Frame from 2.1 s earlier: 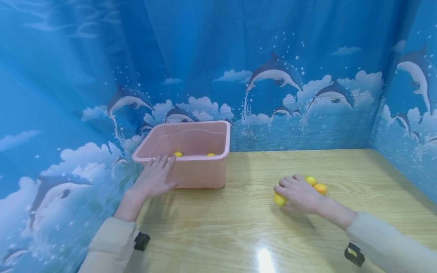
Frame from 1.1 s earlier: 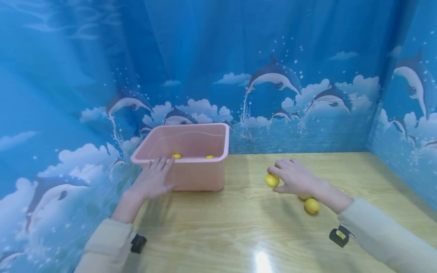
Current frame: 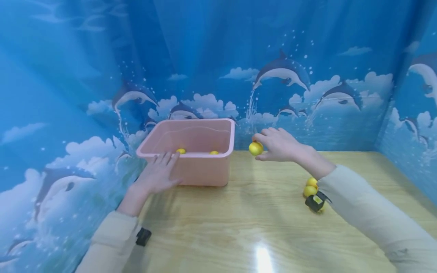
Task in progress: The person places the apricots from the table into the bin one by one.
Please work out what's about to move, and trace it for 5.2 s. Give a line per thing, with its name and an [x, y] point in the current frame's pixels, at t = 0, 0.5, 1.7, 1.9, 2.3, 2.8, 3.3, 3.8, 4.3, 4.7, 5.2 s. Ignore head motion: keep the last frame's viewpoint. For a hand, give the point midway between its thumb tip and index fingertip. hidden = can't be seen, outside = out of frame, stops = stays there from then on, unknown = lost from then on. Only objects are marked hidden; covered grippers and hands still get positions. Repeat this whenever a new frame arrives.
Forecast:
yellow apricot: [256, 149] [244, 139] [219, 136] hidden hidden hidden hidden hidden hidden hidden hidden
right hand: [254, 152] [242, 142] [217, 138] [218, 137] [230, 137] [256, 142] [280, 157] [305, 169] [314, 179] [315, 181] [313, 183]

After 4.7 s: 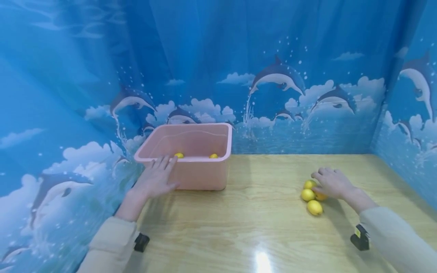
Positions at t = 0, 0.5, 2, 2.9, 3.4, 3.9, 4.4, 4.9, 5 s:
yellow apricot: [310, 185] [310, 184] [306, 173] [285, 162] [269, 155] [251, 149] [233, 145] [219, 143] [217, 143]
right hand: [312, 184] [310, 185] [305, 175] [284, 163] [269, 158] [250, 151] [231, 148] [219, 146] [217, 146]

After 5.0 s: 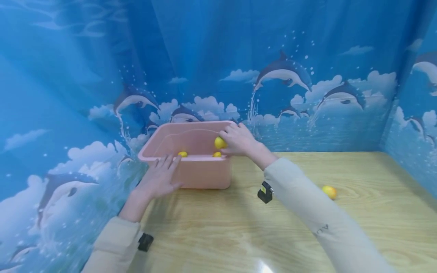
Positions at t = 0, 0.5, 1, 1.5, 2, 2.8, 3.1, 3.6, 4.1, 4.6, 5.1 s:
yellow apricot: [314, 193] [314, 193] [314, 193] [314, 193] [314, 193] [314, 193] [315, 192] [315, 192] [315, 191] [312, 185] [303, 175]
right hand: [220, 145] [219, 142] [239, 143] [269, 155] [303, 169] [313, 187] [313, 190] [314, 192] [314, 191] [310, 186] [302, 176]

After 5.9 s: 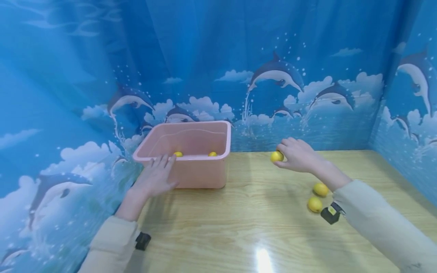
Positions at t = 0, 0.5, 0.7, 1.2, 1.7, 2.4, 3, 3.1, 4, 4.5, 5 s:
yellow apricot: [277, 157] [260, 146] [254, 142] [238, 138] [224, 140] hidden hidden hidden hidden hidden hidden
right hand: [276, 159] [259, 148] [254, 145] [237, 140] [223, 142] [217, 146] [247, 147] [253, 148] [295, 164] [309, 173] [318, 181]

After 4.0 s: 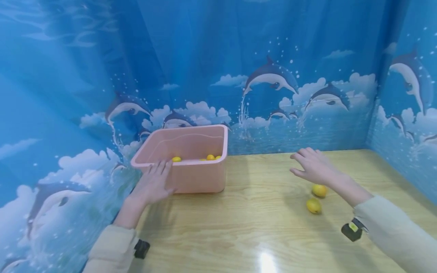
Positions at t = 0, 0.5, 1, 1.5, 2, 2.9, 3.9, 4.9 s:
yellow-orange apricot: [320, 190] [320, 190] [320, 190] [320, 190] [319, 190] [315, 183] [291, 163] [257, 146]
right hand: [292, 165] [306, 174] [315, 182] [319, 190] [319, 192] [314, 185] [291, 166] [258, 149]

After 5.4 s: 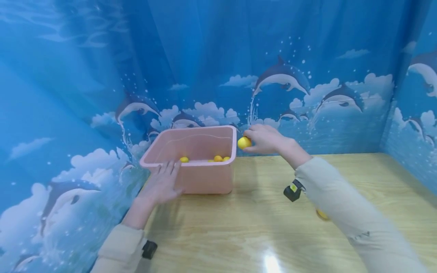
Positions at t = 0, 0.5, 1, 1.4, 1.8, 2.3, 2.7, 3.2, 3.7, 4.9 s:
yellow-orange apricot: [244, 143] [222, 147] hidden hidden hidden hidden hidden hidden hidden hidden
yellow apricot: [323, 214] [323, 214] [323, 214] [323, 214] [323, 214] [323, 214] [323, 214] [323, 214] [326, 208] [293, 176]
right hand: [243, 146] [222, 149] [217, 149] [231, 150] [256, 150] [289, 162] [309, 177] [321, 199] [323, 210] [292, 179]

